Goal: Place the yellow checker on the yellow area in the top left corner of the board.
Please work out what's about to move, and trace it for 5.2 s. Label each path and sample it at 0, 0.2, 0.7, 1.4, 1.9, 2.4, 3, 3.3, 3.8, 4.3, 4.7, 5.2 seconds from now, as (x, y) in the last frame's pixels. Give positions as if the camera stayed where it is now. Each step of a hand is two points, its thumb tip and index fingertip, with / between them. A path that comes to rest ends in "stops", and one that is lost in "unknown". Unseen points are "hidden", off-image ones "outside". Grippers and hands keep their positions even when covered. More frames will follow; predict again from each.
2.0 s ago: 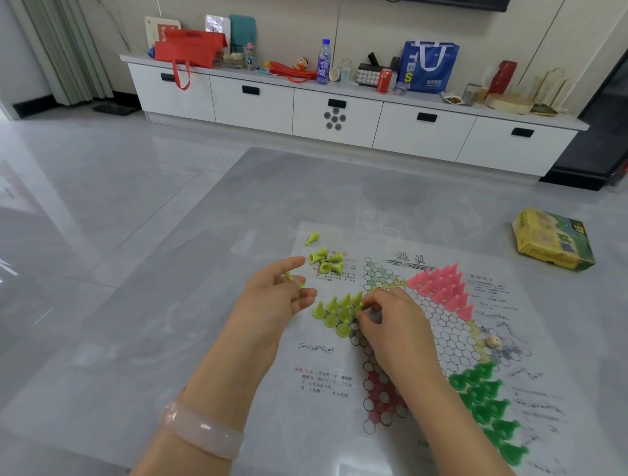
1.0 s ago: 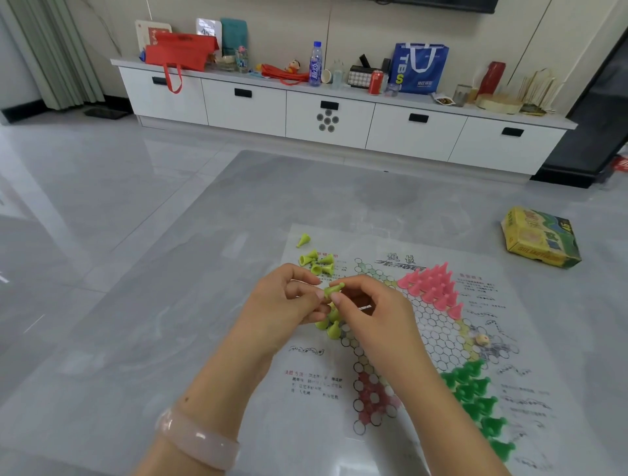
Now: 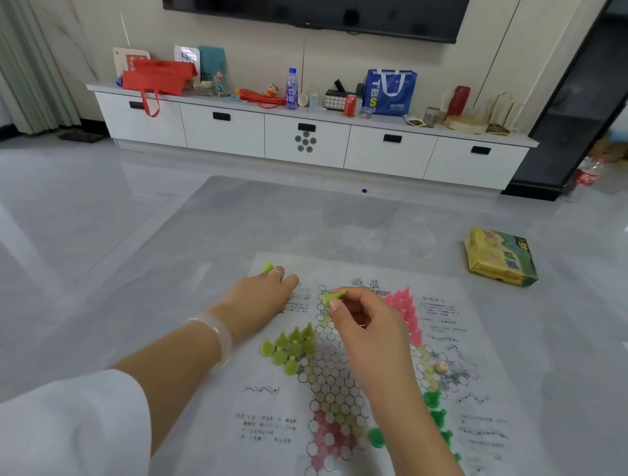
bunch of yellow-green checkers: (263, 273) (252, 263) (187, 332) (213, 329) (221, 339) (250, 336) (240, 336) (237, 331) (239, 331) (182, 318) (161, 322) (172, 332)
yellow-green cone checker: (332, 297) (332, 299) (320, 330) (305, 356) (304, 359) (304, 359) (304, 359) (304, 359) (304, 359) (304, 359) (304, 359) hidden
yellow-green cone checker: hidden hidden hidden hidden hidden (290, 334) (315, 363) (307, 372) stops
yellow-green cone checker: hidden (251, 307) (201, 314) (201, 314) (201, 314) (201, 314) (201, 314) (201, 314) (201, 314) (201, 314) (201, 314) (132, 320)
left hand: (275, 289)/(285, 281) (261, 256)/(265, 264) (203, 310)/(203, 301) (222, 303)/(226, 302) (233, 287)/(242, 305) (292, 327)/(284, 337) (242, 331)/(250, 310) (243, 324)/(249, 311) (244, 320)/(247, 309) (184, 289)/(191, 292) (161, 298)/(172, 290) (174, 312)/(183, 301)
right hand: (329, 299)/(323, 296) (331, 299)/(324, 295) (319, 328)/(311, 325) (302, 348)/(305, 349) (301, 353)/(305, 351) (275, 337)/(264, 330) (316, 357)/(315, 359) (307, 364)/(307, 363) (303, 367)/(301, 365) (263, 285)/(261, 270) (240, 273)/(249, 294) (226, 305)/(224, 304)

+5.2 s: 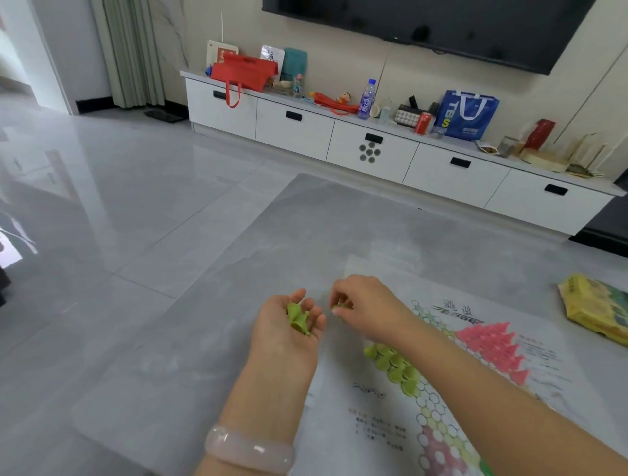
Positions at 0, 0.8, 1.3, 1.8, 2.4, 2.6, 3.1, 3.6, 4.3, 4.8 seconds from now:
bunch of yellow-green checkers: (298, 317) (403, 352) (367, 331) (350, 321) (362, 326) (360, 326) (370, 335) (385, 348) (366, 324) (321, 315)
yellow-green cone checker: hidden hidden (498, 317) (439, 338) (413, 342) (413, 342) hidden hidden hidden (427, 343)
yellow-green cone checker: hidden hidden hidden hidden hidden hidden (376, 315) (396, 317) (388, 318) (383, 318)
left hand: (297, 298)/(311, 291) (415, 333)/(450, 334) (378, 311)/(396, 308) (359, 301)/(377, 300) (374, 304)/(389, 303) (372, 305)/(388, 304) (381, 327)/(401, 314) (401, 328)/(428, 327) (379, 317)/(402, 314) (334, 290)/(349, 288)
right hand: (334, 301)/(329, 300) (415, 354)/(394, 323) (502, 325)/(500, 318) (440, 336)/(441, 333) (424, 334)/(421, 330) (422, 334)/(419, 331) (427, 326)/(414, 322) (412, 328)/(402, 315) (434, 325)/(418, 318) (438, 329)/(426, 323)

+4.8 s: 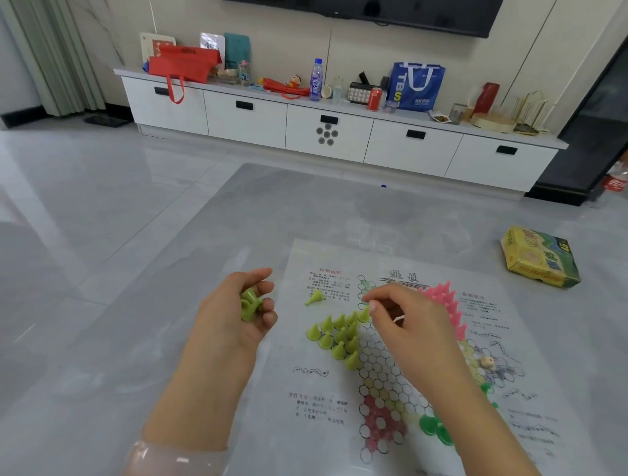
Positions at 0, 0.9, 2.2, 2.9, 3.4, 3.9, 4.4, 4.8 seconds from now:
bunch of yellow-green checkers: (249, 304) (238, 301) (322, 326) (281, 325) (299, 315) (334, 326) (305, 321) (297, 317)
yellow-green cone checker: (315, 297) (273, 286) (379, 289) (366, 322) (365, 327) stops
yellow-green cone checker: hidden hidden hidden hidden hidden (345, 311) (393, 297) (370, 342)
left hand: (262, 278)/(276, 273) (241, 276)/(255, 265) (323, 289)/(343, 288) (289, 310)/(298, 295) (311, 303)/(316, 287) (342, 304)/(367, 296) (320, 301)/(329, 290) (305, 302)/(313, 288)
right hand: (369, 300)/(356, 296) (286, 285)/(284, 288) (377, 293)/(374, 287) (365, 318)/(363, 319) (383, 305)/(376, 303) (343, 314)/(334, 310) (393, 296)/(388, 290) (374, 330)/(371, 333)

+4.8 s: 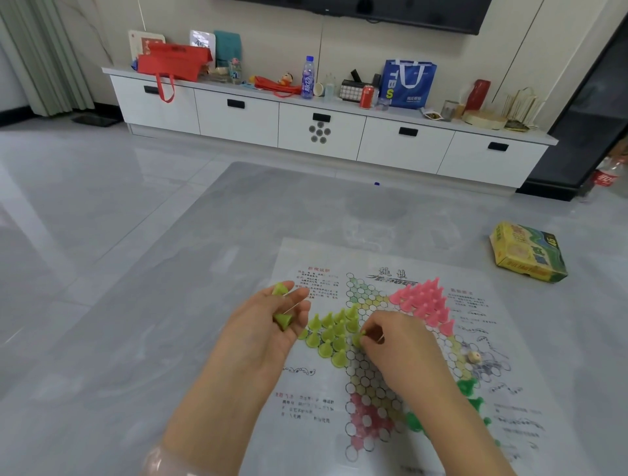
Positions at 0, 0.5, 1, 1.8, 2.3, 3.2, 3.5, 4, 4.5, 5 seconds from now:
yellow-green cone checker: (280, 290) (288, 292) (311, 295) (377, 330) (353, 352) stops
yellow-green cone checker: hidden hidden (285, 330) (294, 318) (290, 307) (338, 303) (352, 316) (362, 326) (361, 367) (353, 367)
left hand: (290, 301)/(299, 287) (288, 291)/(303, 283) (311, 285)/(306, 299) (296, 308)/(307, 283) (305, 279)/(308, 275) (351, 310)/(333, 308) (368, 321)/(352, 320) (358, 327)/(348, 312) (291, 347)/(267, 294) (292, 355)/(271, 303)
right hand: (361, 328)/(358, 331) (351, 326)/(352, 328) (351, 306)/(340, 304) (374, 324)/(374, 325) (351, 342)/(354, 345) (366, 307)/(360, 311) (350, 316)/(341, 313) (364, 328)/(361, 328) (359, 353)/(359, 353) (344, 353)/(348, 348)

